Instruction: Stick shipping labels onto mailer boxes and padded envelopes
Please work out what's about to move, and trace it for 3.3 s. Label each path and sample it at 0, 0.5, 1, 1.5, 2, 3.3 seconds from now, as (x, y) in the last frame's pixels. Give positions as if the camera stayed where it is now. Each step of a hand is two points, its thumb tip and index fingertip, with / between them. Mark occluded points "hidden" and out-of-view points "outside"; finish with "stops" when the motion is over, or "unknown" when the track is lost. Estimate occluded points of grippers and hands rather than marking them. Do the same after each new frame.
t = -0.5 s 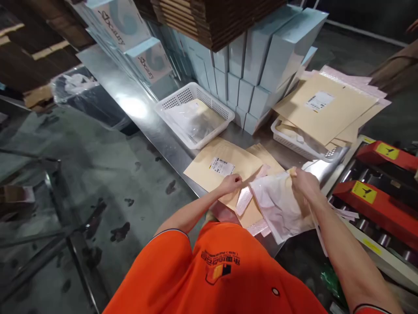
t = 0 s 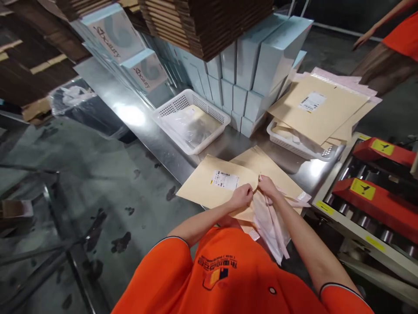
tan padded envelope with label: (221, 185) (225, 186) (236, 184) (235, 184) (236, 187) (220, 179)
bunch of pink backing strips: (294, 201) (300, 269) (278, 225) (276, 220) hidden (279, 225)
left hand: (250, 191)/(252, 193) (247, 201)/(249, 203) (263, 201)/(264, 194) (263, 210)/(266, 193) (259, 206)/(263, 190) (248, 183)/(251, 174)
right hand: (256, 180)/(254, 180) (294, 225)/(292, 228) (269, 187)/(266, 188) (278, 186)/(277, 187) unknown

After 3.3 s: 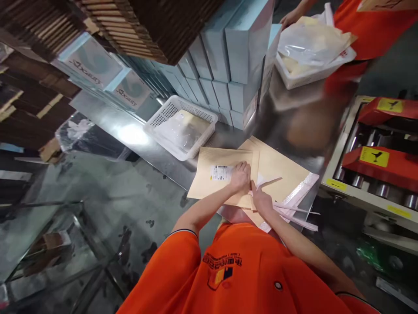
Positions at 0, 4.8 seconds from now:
translucent bag with yellow contents: (182, 130) (273, 184)
bunch of pink backing strips: (291, 212) (308, 216)
left hand: (251, 175)/(253, 166) (251, 146)/(246, 153)
right hand: (256, 193)/(252, 183) (309, 177)/(313, 185)

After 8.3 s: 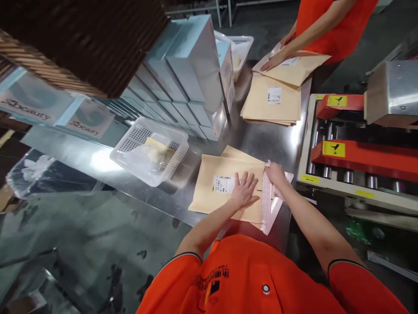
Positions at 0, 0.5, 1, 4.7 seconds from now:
translucent bag with yellow contents: (153, 154) (153, 154) (153, 154) (214, 175)
bunch of pink backing strips: (280, 188) (285, 188) (299, 228) (287, 229)
left hand: (261, 198)/(258, 179) (260, 196)/(257, 178) (256, 193)/(256, 179) (193, 200)/(195, 197)
right hand: (267, 168)/(269, 169) (288, 169)/(285, 172) (291, 207)/(290, 205) (269, 189)/(272, 187)

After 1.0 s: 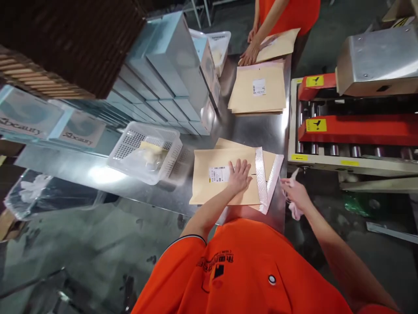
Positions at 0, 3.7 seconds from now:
translucent bag with yellow contents: (148, 155) (204, 163)
bunch of pink backing strips: (293, 201) (283, 203)
left hand: (252, 177)/(250, 164) (191, 188)/(193, 186)
right hand: (284, 183)/(284, 182) (262, 170)/(266, 169)

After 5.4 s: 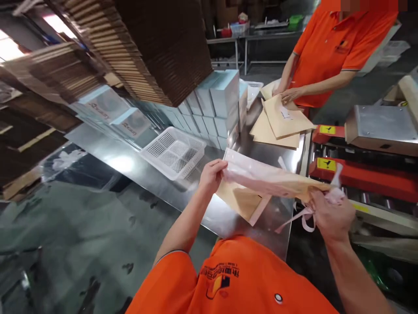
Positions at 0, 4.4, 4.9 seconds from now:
tan padded envelope with label: (243, 197) (236, 191) (237, 191)
bunch of pink backing strips: (320, 205) (290, 192) (333, 227)
left hand: (225, 160)/(223, 167) (263, 206)/(262, 190) (263, 204)/(262, 189)
right hand: (308, 185)/(316, 188) (266, 177)/(267, 179) (358, 219)/(341, 210)

